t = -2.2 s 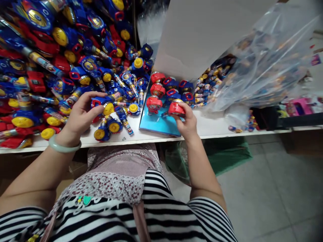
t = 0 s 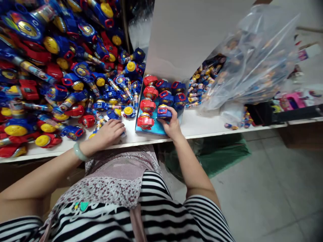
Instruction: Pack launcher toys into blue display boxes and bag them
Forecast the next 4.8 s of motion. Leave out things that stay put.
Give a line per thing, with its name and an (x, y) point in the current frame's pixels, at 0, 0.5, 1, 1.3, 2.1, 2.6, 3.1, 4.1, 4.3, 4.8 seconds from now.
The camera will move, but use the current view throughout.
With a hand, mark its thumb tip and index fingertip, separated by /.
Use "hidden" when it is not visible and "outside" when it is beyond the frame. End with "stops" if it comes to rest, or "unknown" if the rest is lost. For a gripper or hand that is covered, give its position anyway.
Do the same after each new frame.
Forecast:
blue launcher toy: (112, 118) (133, 114) (182, 124) (163, 126) stops
red launcher toy: (88, 121) (88, 121) (88, 121) (88, 121) (83, 117) (88, 117) (100, 111) (189, 113) (188, 112) (181, 114)
red launcher toy: (77, 111) (77, 111) (77, 111) (77, 111) (72, 106) (69, 103) (57, 130) (137, 96) (132, 97) (142, 97)
left hand: (119, 132)/(123, 131) (101, 108)/(102, 107) (60, 101)/(51, 94) (56, 111)/(53, 110) (64, 107)/(70, 100) (70, 110)/(66, 101) (49, 140)/(65, 123) (136, 96)/(133, 83) (129, 95)/(128, 83) (141, 97)/(139, 85)
right hand: (159, 118)/(167, 105) (133, 128)/(153, 95) (174, 127)/(187, 112) (162, 131)/(163, 120) (86, 117)/(81, 112) (86, 118)/(82, 113) (102, 107)/(92, 99) (185, 118)/(188, 105) (186, 118)/(188, 105) (178, 120)/(190, 97)

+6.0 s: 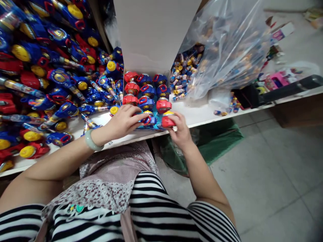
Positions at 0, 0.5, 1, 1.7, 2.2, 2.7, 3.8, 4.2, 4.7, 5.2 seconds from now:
blue display box: (147, 104) (147, 104) (147, 98) (149, 97) (150, 96) (154, 97) (151, 115) (121, 121) (139, 114) (145, 110)
red launcher toy: (129, 117) (129, 117) (129, 117) (129, 117) (129, 117) (129, 117) (191, 122) (157, 96) (165, 84) (162, 79)
blue launcher toy: (148, 121) (148, 121) (148, 121) (148, 121) (148, 121) (148, 121) (180, 104) (145, 87) (151, 78) (148, 77)
red launcher toy: (169, 120) (165, 118) (165, 118) (165, 118) (165, 118) (165, 118) (170, 88) (131, 81) (135, 74) (132, 72)
left hand: (142, 122)/(149, 114) (90, 20)/(94, 17) (124, 57)/(126, 53) (129, 105)/(129, 91) (126, 108)/(129, 99) (112, 58)/(117, 57) (103, 155)/(118, 137) (109, 158)/(116, 149) (141, 146)/(150, 141) (118, 126)/(129, 132)
right hand: (165, 125)/(164, 115) (205, 59)/(208, 49) (185, 67)/(176, 61) (172, 109)/(166, 94) (175, 109)/(167, 98) (162, 130)/(166, 124) unknown

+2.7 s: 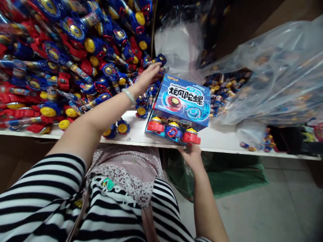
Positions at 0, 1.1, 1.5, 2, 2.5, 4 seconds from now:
blue display box: (179, 110) (176, 128) (142, 123) (161, 122) (168, 120) (170, 119)
red launcher toy: (156, 126) (223, 153) (186, 111) (200, 103) (195, 96) (198, 92)
blue launcher toy: (173, 131) (216, 130) (176, 100) (187, 94) (181, 90) (184, 87)
red launcher toy: (191, 136) (211, 112) (166, 90) (174, 86) (170, 82) (170, 82)
left hand: (158, 66)/(161, 66) (129, 155)/(144, 141) (127, 156)/(134, 150) (160, 157)/(168, 154) (151, 133)/(158, 141) (174, 64)/(173, 66)

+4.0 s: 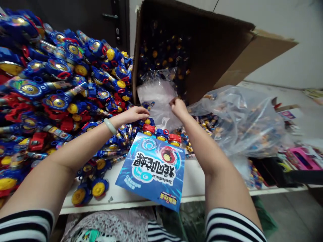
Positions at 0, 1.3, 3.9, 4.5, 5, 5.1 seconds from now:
blue display box: (154, 168) (154, 168) (159, 167) (158, 187) (151, 182) (152, 181)
clear plastic bag: (160, 108) (146, 143) (163, 126) (158, 130) (151, 125) (152, 125)
red launcher toy: (175, 140) hidden (177, 138) (181, 145) (170, 139) (170, 139)
blue launcher toy: (161, 135) hidden (165, 136) (164, 142) (155, 138) (155, 138)
red launcher toy: (148, 130) hidden (152, 131) (145, 139) (138, 138) (139, 138)
left hand: (150, 117)/(150, 116) (140, 149)/(143, 134) (149, 132)/(143, 134) unknown
right hand: (171, 103)/(170, 103) (154, 143)/(155, 136) unknown

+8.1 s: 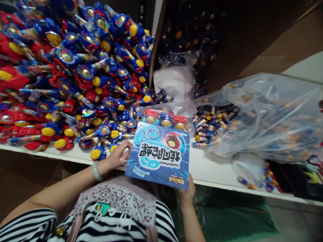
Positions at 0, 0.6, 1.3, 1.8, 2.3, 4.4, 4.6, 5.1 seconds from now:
blue display box: (159, 153) (157, 149) (158, 150) (179, 165) (152, 155) stops
clear plastic bag: (160, 141) (156, 153) (156, 159) (181, 182) (149, 165) (148, 168) (145, 173) (144, 175)
red launcher toy: (180, 121) (175, 117) (176, 119) (177, 123) (179, 128) stops
left hand: (128, 152)/(129, 153) (119, 171)/(119, 170) (125, 182)/(125, 184) (146, 215)/(141, 212) (103, 166)/(104, 166) (90, 169)/(93, 161) (90, 167)/(92, 162) (88, 166)/(102, 176)
right hand: (178, 173)/(177, 169) (173, 187)/(178, 181) (168, 183)/(167, 180) (182, 203)/(182, 201) (172, 197)/(175, 197) (185, 202)/(187, 206) (178, 216)/(182, 202) (187, 226)/(165, 210)

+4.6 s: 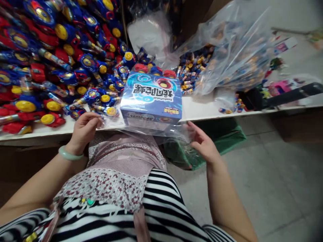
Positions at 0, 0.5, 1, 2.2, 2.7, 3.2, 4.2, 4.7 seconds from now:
blue display box: (152, 99) (152, 99) (152, 99) (157, 98) (156, 98) (156, 97) (158, 98) (157, 79)
clear plastic bag: (151, 113) (152, 116) (153, 114) (159, 99) (158, 98) (158, 97) (155, 98) (152, 69)
red launcher toy: (141, 69) (141, 69) (141, 69) (141, 68) (141, 67) (141, 66) (144, 67) (118, 9)
left hand: (99, 119)/(99, 117) (96, 122)/(112, 133) (111, 138)/(116, 117) (128, 107)/(130, 107) unknown
right hand: (186, 137)/(186, 130) (194, 137)/(175, 142) (187, 146)/(179, 131) unknown

